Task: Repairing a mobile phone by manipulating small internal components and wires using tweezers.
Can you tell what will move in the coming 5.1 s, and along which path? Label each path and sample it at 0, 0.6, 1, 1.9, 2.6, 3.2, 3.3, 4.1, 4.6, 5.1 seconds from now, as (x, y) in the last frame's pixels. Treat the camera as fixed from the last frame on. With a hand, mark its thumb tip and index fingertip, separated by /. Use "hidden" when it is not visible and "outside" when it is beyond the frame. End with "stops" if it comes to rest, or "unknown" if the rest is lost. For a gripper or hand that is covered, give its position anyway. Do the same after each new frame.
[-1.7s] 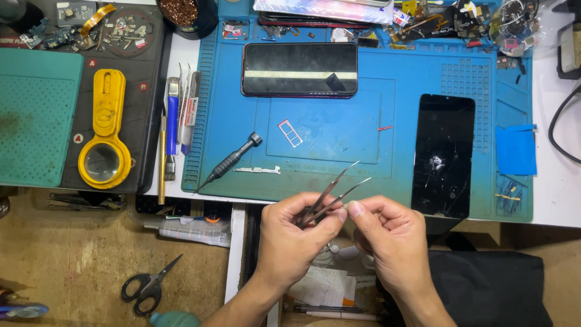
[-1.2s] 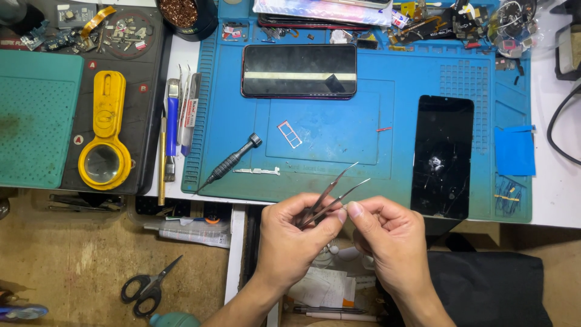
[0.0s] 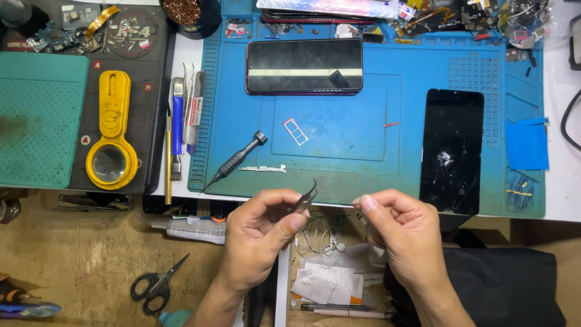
left hand: (301, 219)/(299, 198) (291, 215)/(300, 188) (295, 214)/(304, 195) (317, 205)/(320, 200) (321, 205)/(321, 202) (323, 204)/(322, 205) (323, 204)/(322, 204) (324, 205)/(323, 205) (325, 205)/(323, 206) (321, 200)/(319, 203)

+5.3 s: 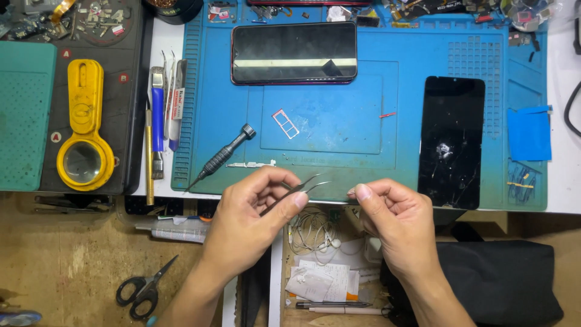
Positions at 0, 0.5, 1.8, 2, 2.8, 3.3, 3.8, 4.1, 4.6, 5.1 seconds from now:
curved metal tweezers: (289, 194) (293, 219) (301, 228) (300, 228) (304, 232) (301, 229) (306, 230) (304, 229) (305, 229) (288, 222)
small phone flex cable component: (351, 194) (351, 194) (338, 205) (336, 207) (342, 210) (342, 209) (343, 208) (340, 207) (344, 208) (349, 204)
left hand: (302, 197)/(301, 186) (322, 213)/(318, 196) (327, 209)/(326, 210) (328, 210)/(327, 213) (332, 214)/(333, 217) (333, 214)/(330, 211) (333, 215)/(334, 213) (331, 210)/(331, 214) (331, 213)/(333, 216) (312, 202)/(313, 187)
right hand: (360, 188)/(350, 198) (359, 189)/(348, 199) (358, 199)/(343, 209) (353, 205)/(341, 217) (353, 211)/(349, 224) (354, 209)/(350, 221) (356, 207)/(349, 217) (365, 200)/(344, 212) (357, 205)/(346, 212) (358, 201)/(351, 209)

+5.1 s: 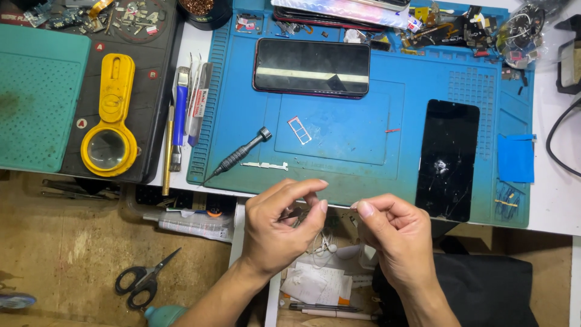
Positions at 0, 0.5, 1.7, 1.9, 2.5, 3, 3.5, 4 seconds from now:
curved metal tweezers: (300, 218) (313, 220) (313, 227) stops
left hand: (323, 202)/(326, 188) (342, 212)/(340, 205) (341, 212)/(342, 212) stops
right hand: (362, 206)/(355, 213) (361, 208)/(356, 217) (356, 219)/(352, 216) (355, 219)/(353, 217) (355, 219)/(354, 217) (355, 218)/(354, 218) (357, 219)/(354, 217) (364, 215)/(353, 218)

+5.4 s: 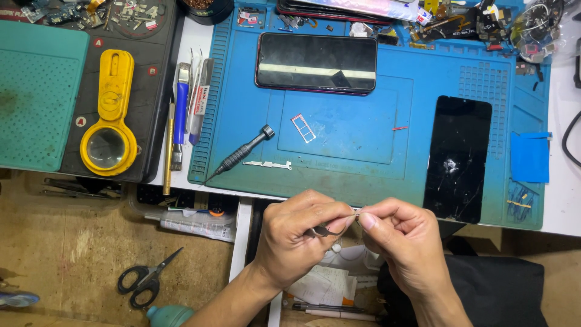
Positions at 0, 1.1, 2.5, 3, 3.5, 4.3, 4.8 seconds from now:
curved metal tweezers: (321, 231) (322, 229) (303, 207) (307, 199) (310, 197) (308, 213) (315, 210)
small phone flex cable component: (357, 213) (358, 213) (364, 202) (364, 201) (363, 200) (359, 201) (359, 202)
left hand: (350, 215)/(351, 217) (350, 214)/(352, 218) (324, 208)/(328, 177) (320, 204)/(325, 168) (312, 205)/(326, 176) (324, 215)/(325, 205) (330, 213)/(333, 207)
right hand: (365, 217)/(361, 221) (374, 213)/(360, 221) (372, 201)/(364, 207) (373, 199)/(364, 204) (371, 199)/(364, 204) stops

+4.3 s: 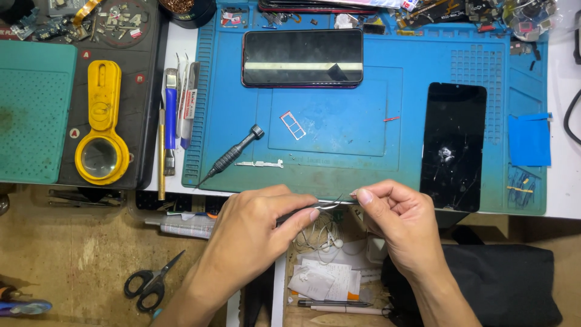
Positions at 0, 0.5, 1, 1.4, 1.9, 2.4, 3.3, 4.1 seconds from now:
right hand: (362, 194)/(356, 201) (361, 194)/(356, 201) (360, 194)/(357, 202) (360, 195)/(356, 202) (359, 195)/(355, 200) (360, 195)/(354, 201) (360, 195)/(353, 202) (408, 194)/(404, 191)

